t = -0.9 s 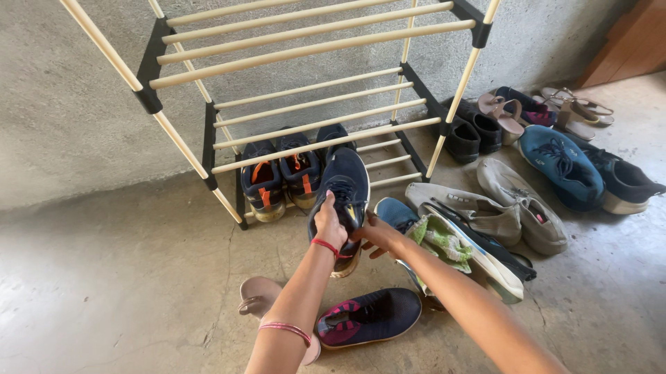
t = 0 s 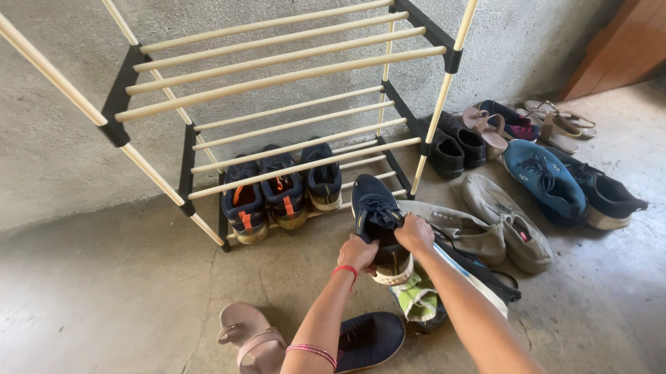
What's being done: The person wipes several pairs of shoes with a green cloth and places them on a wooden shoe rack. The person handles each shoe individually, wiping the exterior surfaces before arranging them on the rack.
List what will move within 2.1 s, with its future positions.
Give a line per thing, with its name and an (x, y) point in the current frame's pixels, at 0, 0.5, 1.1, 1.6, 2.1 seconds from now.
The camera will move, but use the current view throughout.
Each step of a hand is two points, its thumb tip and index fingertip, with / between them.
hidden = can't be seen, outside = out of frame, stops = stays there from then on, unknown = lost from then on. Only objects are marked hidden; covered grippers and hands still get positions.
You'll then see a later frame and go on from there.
navy sneaker with white sole: (380, 223) (376, 190) (359, 163) (357, 161) (358, 156)
left hand: (378, 239)/(358, 240) (366, 206)/(357, 208) (353, 177)/(347, 179) (351, 174)/(341, 166) (360, 184)/(350, 170)
right hand: (403, 230)/(407, 223) (394, 196)/(397, 191) (377, 172)/(378, 160) (366, 176)/(370, 160) (369, 186)/(371, 170)

